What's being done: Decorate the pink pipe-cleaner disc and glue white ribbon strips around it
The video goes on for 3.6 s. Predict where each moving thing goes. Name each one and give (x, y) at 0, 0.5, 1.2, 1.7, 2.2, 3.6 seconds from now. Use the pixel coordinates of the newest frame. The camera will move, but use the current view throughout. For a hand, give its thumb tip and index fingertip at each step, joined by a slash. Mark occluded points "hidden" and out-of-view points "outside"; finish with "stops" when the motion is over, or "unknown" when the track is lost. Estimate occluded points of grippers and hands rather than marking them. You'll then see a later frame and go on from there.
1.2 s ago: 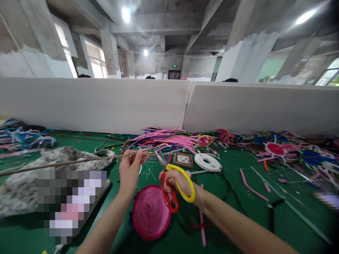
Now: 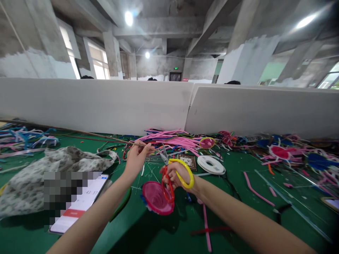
scissors with red and yellow handles: (173, 171) (175, 168) (231, 188) (198, 190) (189, 184) (188, 169)
thin brown stick: (87, 134) (96, 131) (122, 119) (162, 156) (168, 160) hidden
left hand: (153, 143)/(147, 147) (136, 130)/(133, 135) (144, 146)/(139, 147) (163, 156)/(161, 162) (170, 162)/(171, 166) (146, 138)/(146, 144)
right hand: (166, 172)/(162, 172) (170, 170)/(164, 166) (211, 186)/(208, 179) (181, 188)/(183, 178) (171, 175)/(175, 179) (183, 170)/(178, 166)

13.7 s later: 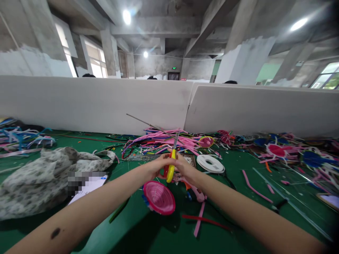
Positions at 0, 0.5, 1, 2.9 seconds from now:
scissors with red and yellow handles: (173, 161) (167, 158) (177, 161) (203, 163)
thin brown stick: (150, 126) (146, 127) (149, 124) (139, 129)
left hand: (179, 164)/(175, 157) (175, 154)/(173, 159) (176, 154)/(178, 157) (143, 130)/(133, 133)
right hand: (165, 158)/(166, 150) (170, 161)/(170, 162) (171, 164)/(170, 162) (191, 163)/(190, 168)

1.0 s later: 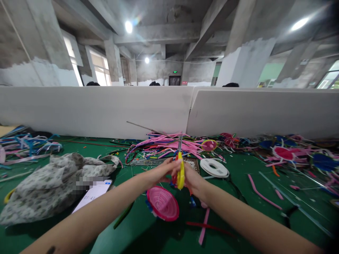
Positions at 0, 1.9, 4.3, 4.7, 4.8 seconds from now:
scissors with red and yellow handles: (180, 166) (206, 168) hidden (166, 177) (166, 177)
thin brown stick: (151, 130) (142, 134) (145, 142) (145, 138) (145, 137)
left hand: (178, 158)/(180, 162) (145, 135)/(136, 138) (142, 130)/(145, 147) (145, 127)/(147, 139) (145, 123)/(146, 136)
right hand: (174, 169)/(173, 166) (193, 168)/(193, 173) unknown

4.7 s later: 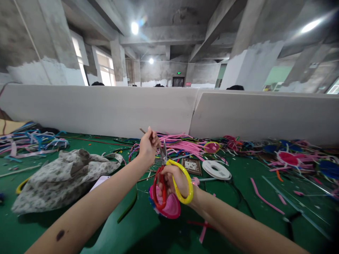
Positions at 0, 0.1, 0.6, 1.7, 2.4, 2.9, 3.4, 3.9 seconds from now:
scissors with red and yellow handles: (169, 176) (169, 177) (180, 163) (267, 235) stops
thin brown stick: (150, 138) (150, 137) (155, 102) hidden hidden hidden hidden hidden
left hand: (150, 127)/(152, 139) (150, 124)/(151, 136) (163, 102)/(156, 112) (150, 184)/(155, 168) (153, 166)/(158, 162) (150, 171)/(144, 175) (136, 181)/(146, 173) (163, 226)/(163, 191)
right hand: (157, 170)/(154, 181) (160, 175)/(157, 179) (167, 158)/(173, 166) (254, 206)/(258, 211) (225, 166)/(223, 166) (171, 152)/(169, 152) (186, 188)/(195, 188) (166, 199)/(164, 199)

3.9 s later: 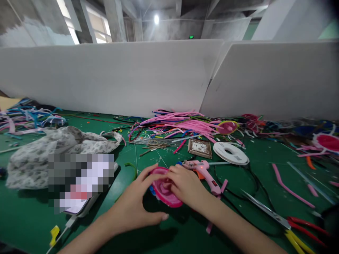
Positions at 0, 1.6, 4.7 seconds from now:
pink pipe-cleaner disc: (167, 188) (193, 230) (158, 183)
left hand: (164, 215)/(166, 177) (155, 239)/(136, 204) outside
right hand: (170, 183)/(168, 183) (214, 238)/(208, 215) unknown

